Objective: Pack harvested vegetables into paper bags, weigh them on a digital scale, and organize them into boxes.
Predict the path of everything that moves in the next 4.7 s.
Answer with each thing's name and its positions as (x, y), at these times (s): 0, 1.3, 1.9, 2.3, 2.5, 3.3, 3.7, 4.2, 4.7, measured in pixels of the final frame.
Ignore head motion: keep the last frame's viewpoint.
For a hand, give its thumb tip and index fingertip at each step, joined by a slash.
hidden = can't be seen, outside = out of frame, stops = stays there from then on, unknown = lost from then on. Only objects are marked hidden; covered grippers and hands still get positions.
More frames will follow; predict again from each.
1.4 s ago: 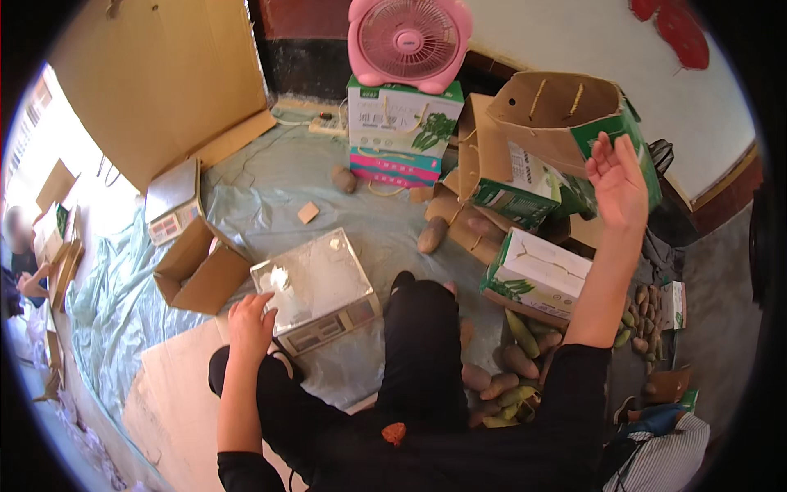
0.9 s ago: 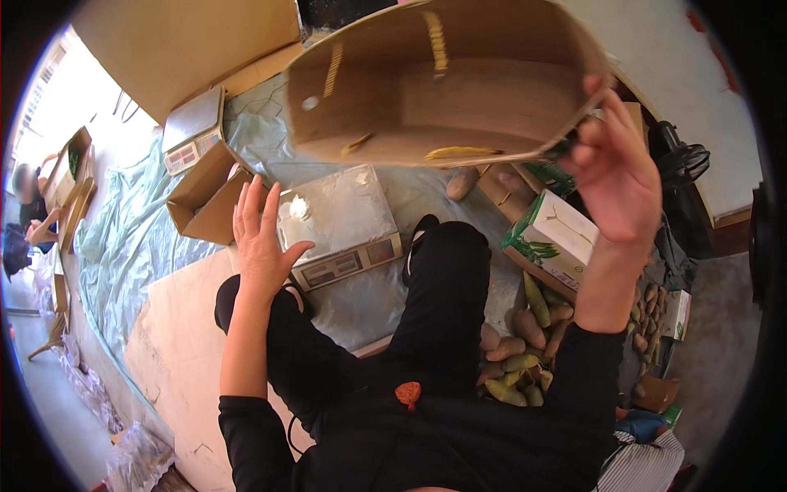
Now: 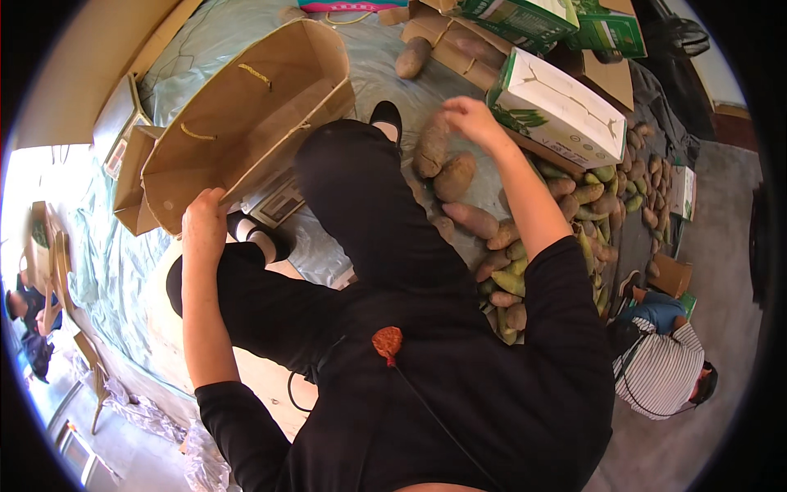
cardboard gift bag with yellow rope handles: (246, 123) (252, 128) (243, 140) (242, 139) (244, 140) (247, 136) (247, 136) (244, 138) (241, 137)
purple sweet potato: (471, 219) (469, 204) (264, 42) (284, 136) (291, 115) stops
plump brown sweet potato: (455, 176) (455, 176) (455, 176) (455, 176) (455, 176) (455, 177) (457, 179) (370, 34) (260, 139)
left hand: (223, 205)/(223, 193) (255, 189)/(258, 179) (257, 189)/(260, 181) (255, 188)/(262, 172) (252, 190)/(260, 173) (250, 195)/(257, 184) (253, 194)/(261, 182) (253, 192)/(263, 178) (255, 189)/(265, 174)
right hand: (444, 116)/(443, 109) (467, 222)/(471, 198) (290, 71)/(266, 13) (302, 132)/(275, 121) (280, 117)/(261, 104) (445, 174)/(470, 180) (452, 176)/(459, 179) (386, 78)/(381, 15) (284, 145)/(254, 113)

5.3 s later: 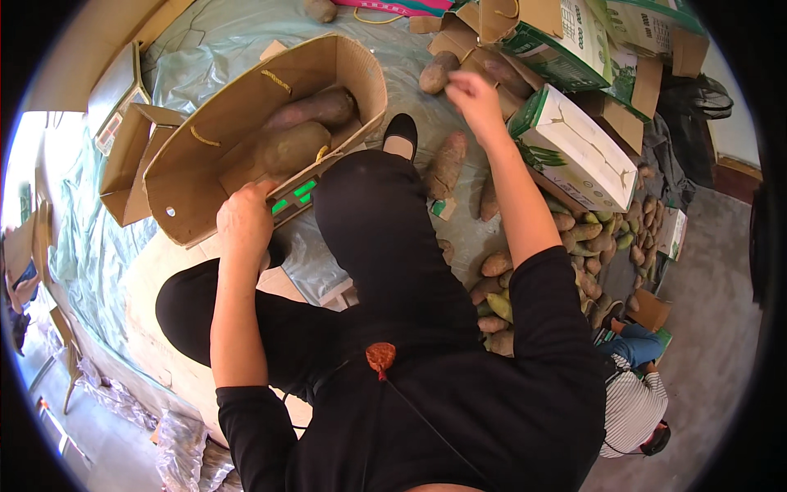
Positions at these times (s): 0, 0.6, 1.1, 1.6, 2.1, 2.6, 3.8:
long pinkish sweet potato: (445, 166) (445, 166) (426, 154) (415, 47) (189, 195) (211, 190) (242, 149)
left hand: (258, 202)/(272, 187) (262, 209)/(273, 195) (266, 209)/(276, 196) (269, 204)/(276, 197) (277, 201)/(285, 195) (269, 202)/(277, 194) (260, 202)/(265, 188)
right hand: (448, 93)/(450, 79) (446, 183)/(425, 170) (446, 175)/(452, 143) (458, 88)/(492, 19) (242, 171)/(206, 157) (231, 176)/(203, 153) (433, 233)/(440, 222)

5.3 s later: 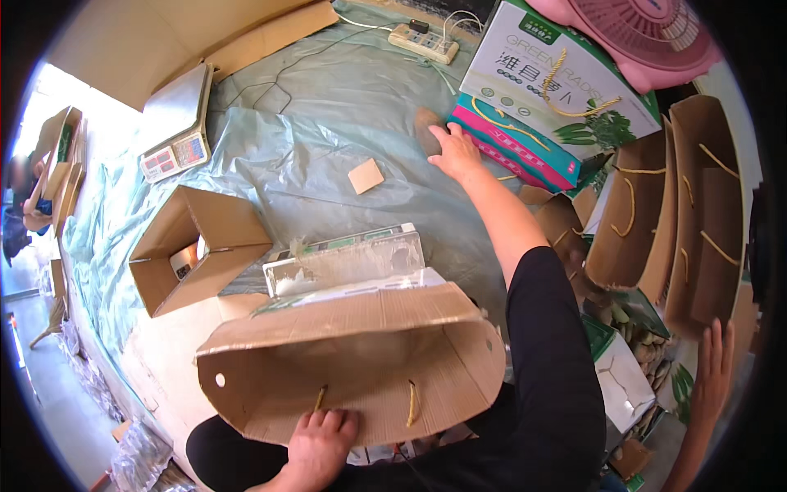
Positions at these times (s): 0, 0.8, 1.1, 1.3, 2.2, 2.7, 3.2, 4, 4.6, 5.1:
cardboard gift bag with yellow rope handles: (353, 363) (363, 362) (370, 364) (367, 366) (369, 362) (369, 361) (378, 361) (370, 360) (360, 359) (359, 360)
small brown sweet potato: (429, 129) (459, 213) (497, 301) (517, 330) (491, 371) (491, 371) (514, 379) (508, 373) stops
oval purple-brown sweet potato: (531, 261) (531, 261) (531, 261) (531, 261) (531, 261) (525, 279) (544, 334) stops
oblong brown sweet potato: (548, 430) (548, 430) (548, 430) (548, 430) (548, 430) (548, 430) (548, 430) (548, 430) (543, 423) (526, 383)
left hand: (345, 434)/(353, 417) (339, 432)/(350, 413) (335, 426)/(350, 408) (331, 424)/(348, 407) (333, 426)/(343, 405) (329, 428)/(341, 407) (329, 424)/(347, 402) (329, 414)/(344, 396) (328, 412)/(339, 395) (336, 415)/(344, 401)
right hand: (433, 161)/(435, 129) (458, 236)/(453, 206) (499, 303)/(500, 283) (515, 333)/(522, 318) (513, 296)/(544, 286) (514, 275)/(532, 280) (507, 357)/(520, 361) (489, 354)/(490, 352) (546, 417)/(555, 429) (509, 405)/(529, 396)

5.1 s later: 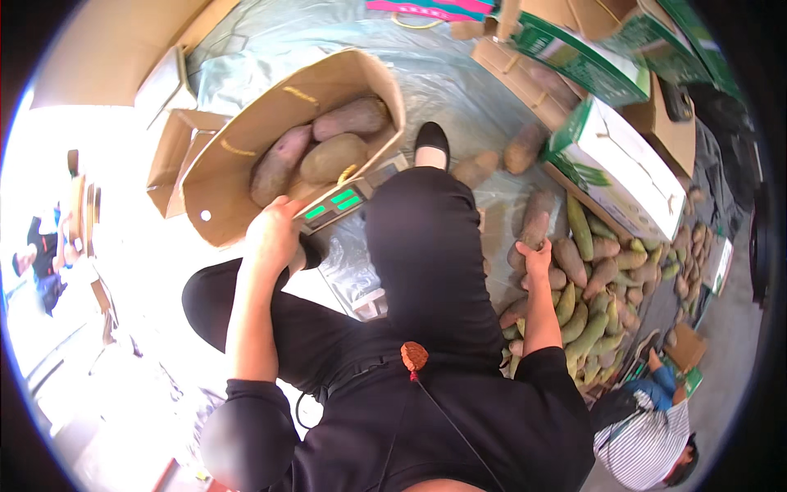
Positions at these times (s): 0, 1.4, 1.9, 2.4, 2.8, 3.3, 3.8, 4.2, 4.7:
cardboard gift bag with yellow rope handles: (293, 145) (285, 161) stops
oblong brown sweet potato: (535, 221) (280, 203) stops
long green radish: (589, 334) (589, 334) (589, 334) (589, 334) (589, 334) (582, 343) (576, 352) (588, 241) (321, 112)
left hand: (296, 223)/(302, 208) (234, 280)/(230, 267) (213, 286)/(204, 273) (238, 245)/(230, 226) (226, 247)/(222, 228) (221, 247)/(218, 227) (242, 250)/(235, 232) (246, 249)/(240, 232) (252, 247)/(247, 231)
right hand: (519, 243)/(541, 235) (472, 76)/(464, 56) (527, 250)/(526, 242) (509, 277)/(511, 269) (511, 274)/(513, 267) (567, 305)/(583, 302) (584, 312)/(592, 299) (612, 263)/(619, 233) (380, 101)/(357, 65)

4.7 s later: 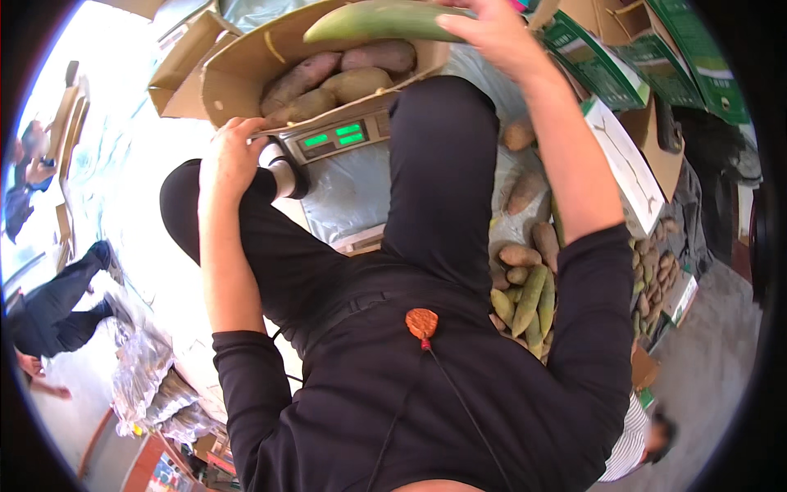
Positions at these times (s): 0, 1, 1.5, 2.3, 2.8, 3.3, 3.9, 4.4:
long green radish: (384, 21) (357, 49) stops
tapered green radish: (503, 306) (492, 236) (494, 231) (557, 103) (320, 58) (343, 78) stops
left hand: (260, 139)/(259, 124) (253, 135)/(247, 119) (252, 137)/(247, 124) (257, 138)/(252, 123) (252, 137)/(248, 119) (194, 90)/(190, 93) (228, 106)/(229, 113) (227, 102)/(231, 111)
right hand: (445, 20)/outside (478, 245)/(488, 242) (476, 241)/(492, 237) (539, 136)/(556, 105) (340, 48)/(317, 20) (431, 9)/(450, 5) (436, 30)/(443, 29) (434, 35)/(437, 38)

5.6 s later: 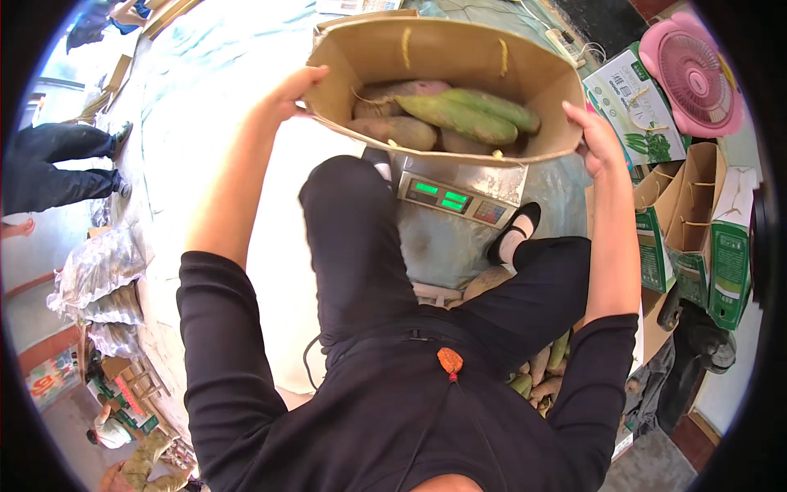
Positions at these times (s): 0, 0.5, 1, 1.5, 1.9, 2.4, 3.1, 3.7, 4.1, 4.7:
cardboard gift bag with yellow rope handles: (443, 92) (255, 174) (260, 314) (262, 318) (273, 310) (294, 301) hidden hidden hidden hidden
left hand: (325, 70)/(328, 79) (184, 199)/(193, 198) (215, 329)/(219, 329) (207, 327)/(211, 325) (226, 242)/(223, 234) (311, 284)/(306, 269) (343, 257)/(342, 244) (339, 222)/(336, 212) (337, 162)/(338, 155) (498, 134)/(508, 124)
right hand: (565, 102)/(560, 105) (321, 144)/(334, 138) (306, 306)/(313, 291) (302, 281)/(310, 275) (291, 243)/(290, 241) (286, 225)/(279, 220) (260, 183)/(255, 179) (651, 245)/(653, 238) (646, 314)/(648, 314) (728, 305)/(725, 299)

